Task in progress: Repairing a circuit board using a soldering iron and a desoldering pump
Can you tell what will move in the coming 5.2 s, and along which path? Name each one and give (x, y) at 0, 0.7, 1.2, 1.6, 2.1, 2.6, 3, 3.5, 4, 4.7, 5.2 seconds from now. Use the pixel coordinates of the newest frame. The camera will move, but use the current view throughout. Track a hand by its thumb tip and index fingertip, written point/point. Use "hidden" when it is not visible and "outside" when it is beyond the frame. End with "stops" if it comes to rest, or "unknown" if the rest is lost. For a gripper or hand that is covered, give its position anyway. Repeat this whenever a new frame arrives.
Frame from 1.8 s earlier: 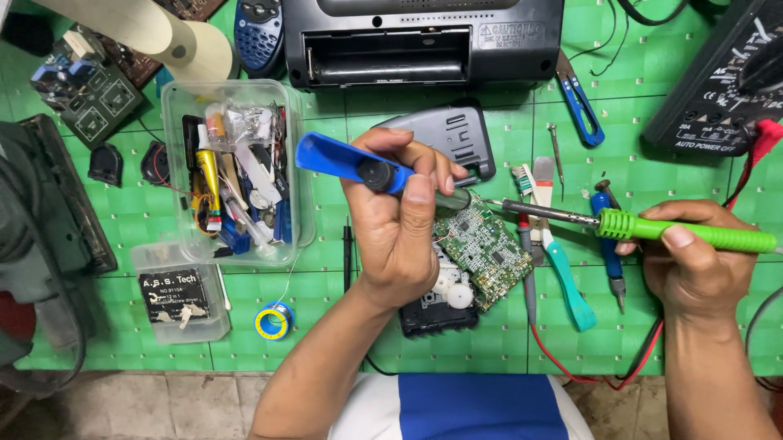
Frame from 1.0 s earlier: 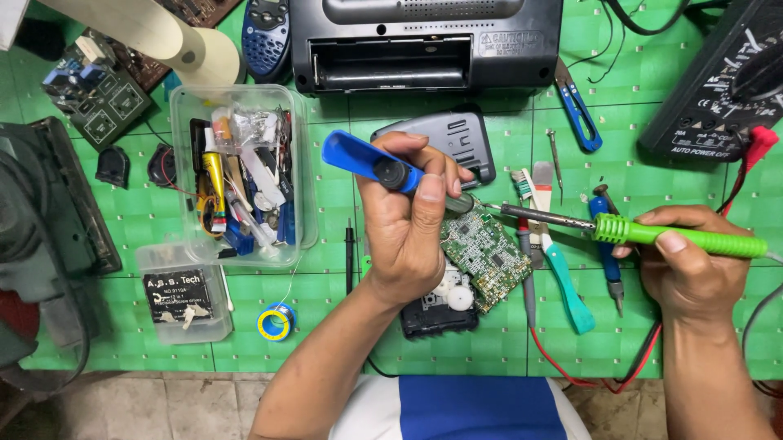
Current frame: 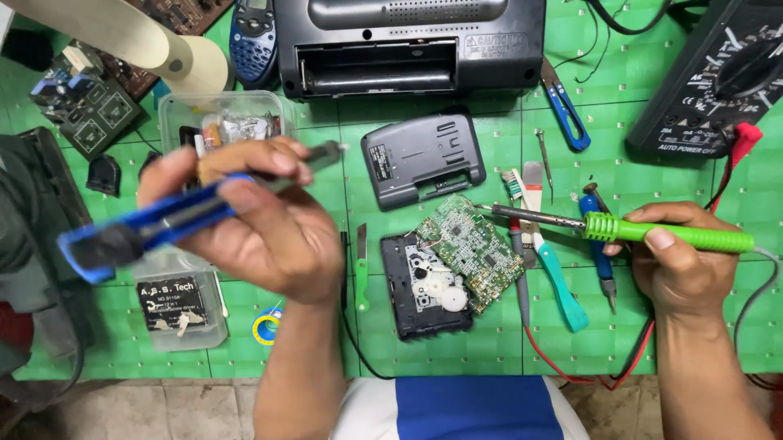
blue and silver desoldering pump: (210, 203) (208, 220) (205, 210) (202, 185) (243, 184) (225, 169) (382, 179) (358, 178) (355, 178) (361, 180) (388, 180)
left hand: (241, 179)/(198, 164) (128, 281)/(244, 229) (202, 219)/(169, 161) (128, 183)/(151, 133) (191, 156)/(172, 126) (198, 175)/(180, 117) (403, 178)/(379, 138) (380, 176)/(352, 138) (380, 177)/(356, 138) (387, 177)/(362, 142) (415, 180)/(394, 147)
right hand: (652, 237)/(637, 218) (665, 237)/(646, 216) (667, 235)/(649, 215) (668, 235)/(651, 214) (669, 232)/(650, 213) (661, 233)/(643, 213) (653, 237)/(639, 218) stops

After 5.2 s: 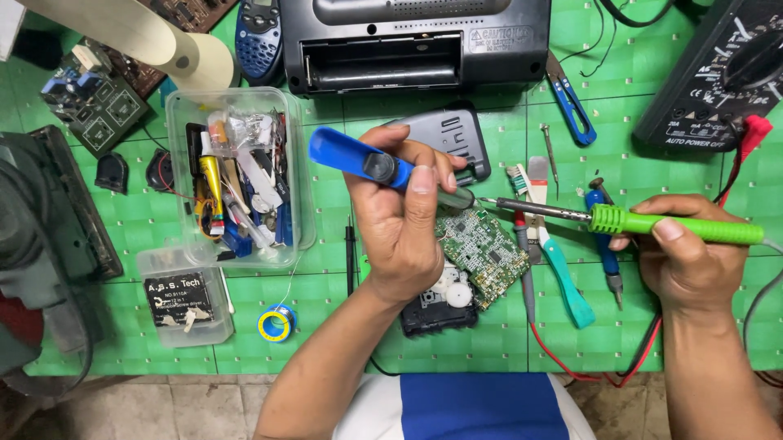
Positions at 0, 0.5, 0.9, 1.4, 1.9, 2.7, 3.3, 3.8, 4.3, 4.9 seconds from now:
blue and silver desoldering pump: (396, 172) (402, 170) (407, 171) (406, 175) (220, 214) (322, 181) (378, 170) (392, 167) (400, 166) (258, 214)
green-handled soldering iron: (620, 220) (619, 220) (618, 219) (620, 220) (665, 210) (637, 218) (620, 219) (619, 218) (618, 219) (640, 214)
left hand: (423, 172)/(402, 139) (427, 168)/(406, 137) (435, 170)/(414, 142) (430, 170)/(415, 146) (120, 279)/(258, 222) (331, 184)/(317, 152) (407, 164)/(390, 141) (419, 163)/(405, 138) (427, 160)/(417, 141) (176, 281)/(302, 221)
right hand: (660, 227)/(643, 210) (658, 226)/(640, 210) (655, 225)/(638, 209) (657, 225)/(641, 210) (713, 225)/(690, 206) (679, 232)/(659, 208) (659, 224)/(643, 209) (658, 223)/(642, 207) (658, 224)/(642, 208) (684, 224)/(665, 204)

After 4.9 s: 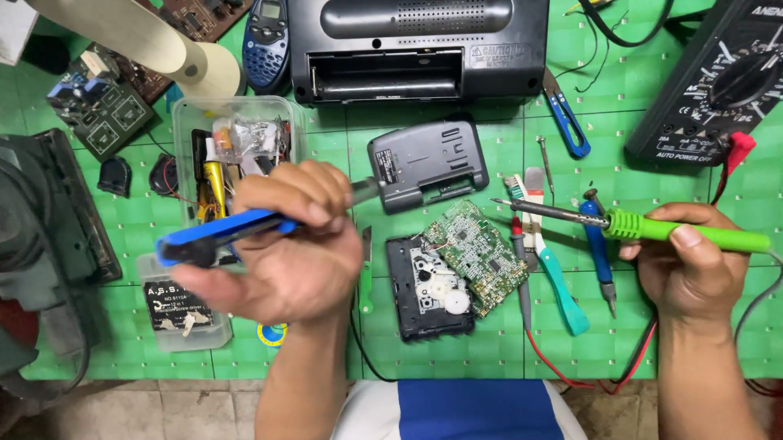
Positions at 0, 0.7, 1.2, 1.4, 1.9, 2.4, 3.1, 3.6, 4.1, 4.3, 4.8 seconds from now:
blue and silver desoldering pump: (272, 220) (273, 157) (362, 191) (355, 188) (359, 188) (347, 222) stops
green-handled soldering iron: (634, 226) (650, 228) outside outside outside hidden hidden hidden hidden hidden hidden
green circuit board: (476, 257) (476, 257) (476, 257) (476, 257) (476, 257) (476, 257) (482, 257) (483, 269) (483, 275) (484, 281) (466, 300)
left hand: (194, 283)/(314, 227) (286, 169)/(266, 124) (381, 202)/(351, 152) (372, 207)/(339, 162) (369, 201)/(335, 167) (439, 220)/(428, 205) (447, 222)/(451, 210) (451, 234)/(458, 227) (459, 249)/(462, 225) (489, 333)/(467, 221) (483, 367)/(451, 230)
right hand: (676, 236)/(657, 216) (702, 239)/(681, 220) outside outside outside outside (533, 299)/(540, 268) (530, 303)/(532, 292) (532, 318)/(537, 303) (523, 334)/(534, 319) (474, 367)/(492, 356)

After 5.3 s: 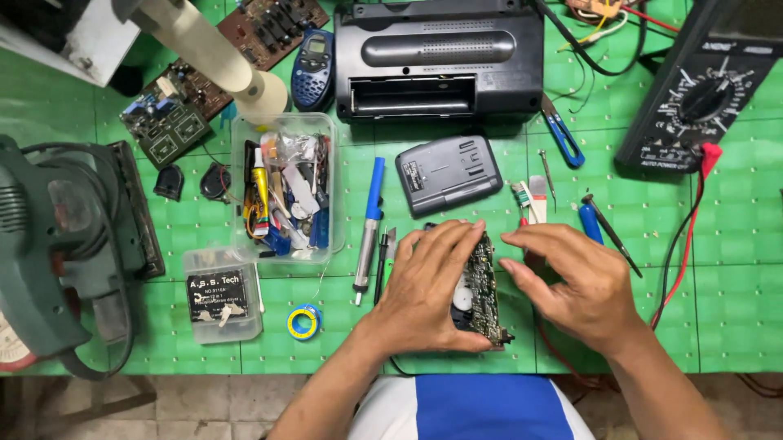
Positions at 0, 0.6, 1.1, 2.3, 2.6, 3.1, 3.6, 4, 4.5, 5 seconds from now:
green circuit board: (485, 287) (479, 287) (481, 286) (489, 277) (492, 269) (493, 268) (490, 269) (487, 269) (488, 273) (487, 282)
black cassette mechanism with white gears: (459, 291) (459, 291) (459, 291) (459, 291) (459, 291) (459, 291) (443, 279) (450, 283) (474, 303) (497, 295)
left hand: (498, 344)/(477, 226) (498, 343)/(478, 226) (498, 343)/(481, 228) (513, 337)/(480, 218) (507, 308)/(467, 210) (461, 223)/(479, 199) (419, 242)/(434, 216) (414, 250)/(417, 238) (423, 294)/(417, 290) (443, 323)/(430, 344)
right hand: (505, 262)/(508, 240) (498, 255)/(499, 245) (501, 253)/(502, 247) (509, 285)/(509, 252) (519, 274)/(515, 250) (525, 267)/(514, 245) (525, 265)/(516, 244) (521, 261)/(511, 243) (517, 261)/(505, 244) (506, 262)/(488, 251)

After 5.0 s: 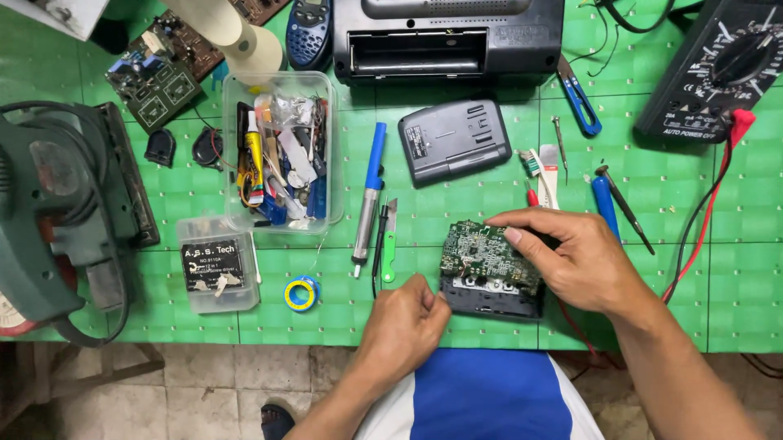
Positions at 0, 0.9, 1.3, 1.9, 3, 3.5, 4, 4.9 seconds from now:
green-handled soldering iron: hidden hidden hidden hidden outside outside (740, 304) (599, 275)
green circuit board: (489, 254) (479, 251) (484, 257) (487, 256) (508, 240) (508, 234) stops
left hand: (442, 296)/(428, 317) (446, 269)/(442, 232) (457, 263)/(472, 243) (458, 259)/(480, 241) (455, 240)/(469, 228) (455, 233)/(472, 217) (460, 229)/(478, 217) (460, 232)/(478, 220)
right hand: (510, 234)/(491, 223) (514, 239)/(498, 228) (517, 252)/(501, 242) (515, 239)/(501, 232) outside unknown

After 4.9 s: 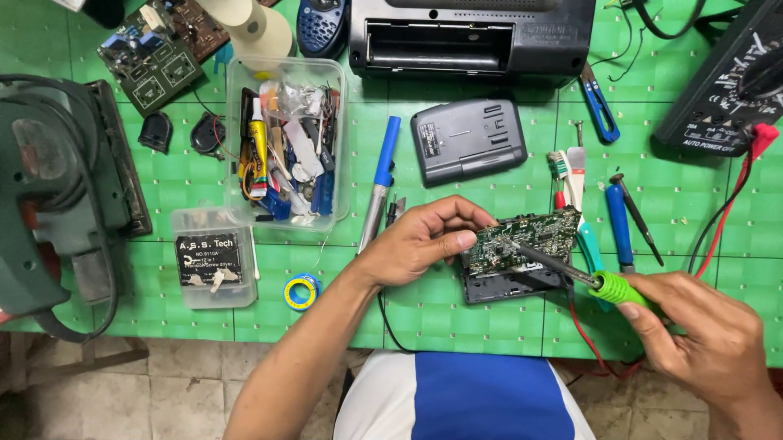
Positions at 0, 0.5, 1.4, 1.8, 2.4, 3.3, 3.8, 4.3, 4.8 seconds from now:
green-handled soldering iron: (612, 287) (608, 283) (605, 281) (604, 281) (606, 287) (641, 279) (636, 279) stops
right hand: (624, 301)/(627, 285) (622, 294)/(624, 280) (617, 293)/(622, 277) (615, 295)/(625, 275) (614, 302)/(625, 281) (662, 306)/(664, 273) (653, 304)/(660, 275) stops

